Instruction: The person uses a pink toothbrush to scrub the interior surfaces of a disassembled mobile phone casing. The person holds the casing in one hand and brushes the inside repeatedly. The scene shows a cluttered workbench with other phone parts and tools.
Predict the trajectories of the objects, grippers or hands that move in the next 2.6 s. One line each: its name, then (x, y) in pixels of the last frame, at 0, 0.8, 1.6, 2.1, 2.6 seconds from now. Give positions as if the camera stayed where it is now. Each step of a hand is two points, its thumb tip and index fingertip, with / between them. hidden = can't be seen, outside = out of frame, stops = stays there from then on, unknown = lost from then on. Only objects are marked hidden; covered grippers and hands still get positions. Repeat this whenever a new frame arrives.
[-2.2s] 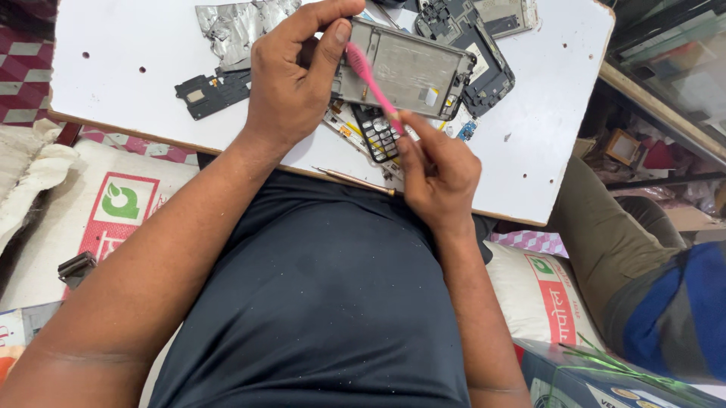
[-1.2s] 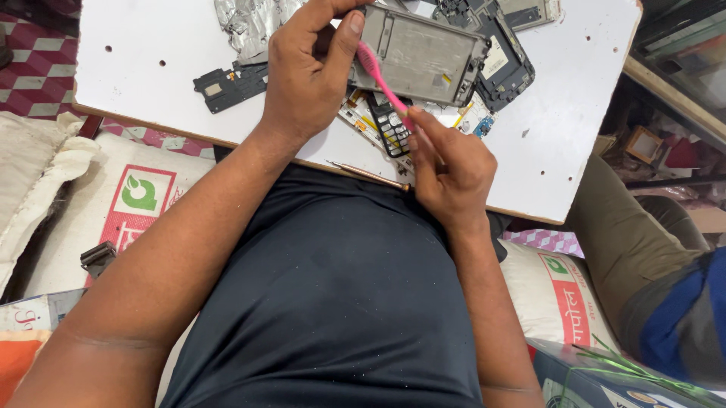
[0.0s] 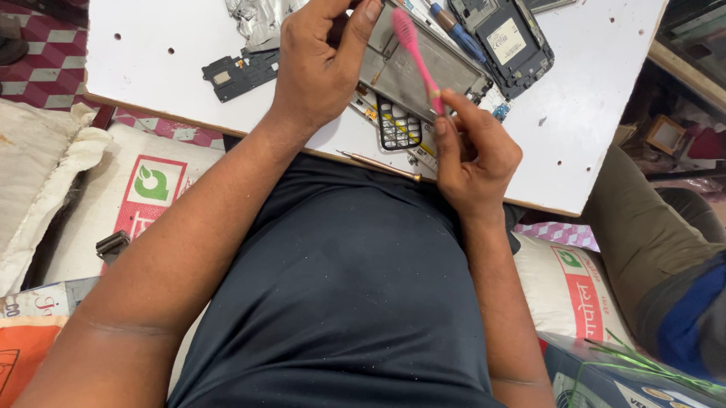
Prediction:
pink toothbrush: (429, 83) (425, 81) (454, 67) (439, 74) (447, 68)
grey metal phone casing: (417, 62) (424, 51) (417, 37) (409, 26) (406, 23)
left hand: (374, 5)/(383, 6) (369, 2)/outside outside outside outside/(339, 4)
right hand: (440, 117)/(449, 93) (445, 113)/(452, 90) (458, 109)/(465, 85) (451, 114)/(457, 91) (454, 111)/(460, 89)

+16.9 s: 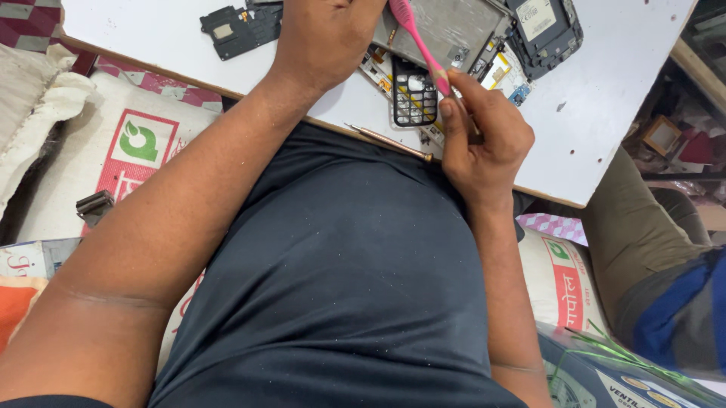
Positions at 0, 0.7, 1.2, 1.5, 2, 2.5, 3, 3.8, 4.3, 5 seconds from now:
pink toothbrush: (432, 65) (427, 67) (449, 54) outside (467, 71) (446, 68) (443, 66) (446, 64) (461, 55) (462, 57)
grey metal phone casing: (438, 32) (437, 26) (427, 27) (447, 23) (486, 13) (454, 3) (452, 8) (454, 9) (454, 6) (456, 12)
left hand: outside/(383, 8) outside/(373, 14) outside/(368, 1) unknown
right hand: (453, 93)/(464, 70) (447, 98)/(457, 78) (452, 92)/(464, 67) (379, 39)/(395, 6) (484, 106)/(492, 85) (463, 97)/(473, 78) (455, 102)/(469, 82) (462, 98)/(474, 80) (471, 89)/(484, 71) (471, 91)/(481, 74)

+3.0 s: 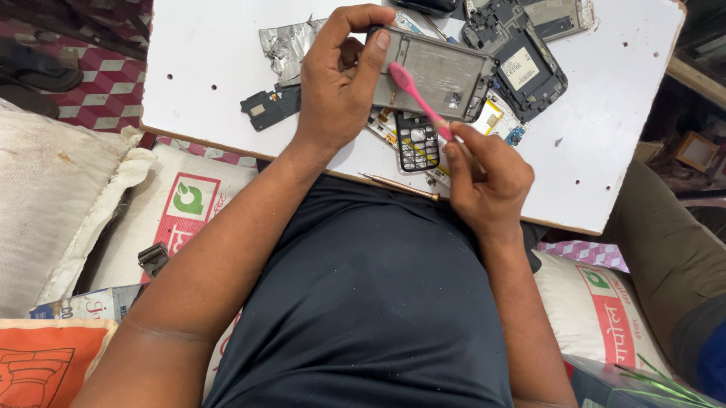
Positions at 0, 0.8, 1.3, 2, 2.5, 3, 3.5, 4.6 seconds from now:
pink toothbrush: (433, 116) (435, 114) (447, 105) (449, 106) (442, 106) stops
left hand: (383, 39)/(388, 24) (387, 42)/(391, 22) (386, 38)/(391, 22) (389, 41)/(394, 27) (379, 43)/(383, 25) (382, 41)/(384, 27) (381, 42)/(383, 30) (381, 45)/(374, 65)
right hand: (449, 142)/(457, 126) (453, 139)/(460, 124) (460, 131)/(469, 116) (460, 132)/(468, 118) (452, 130)/(456, 119) stops

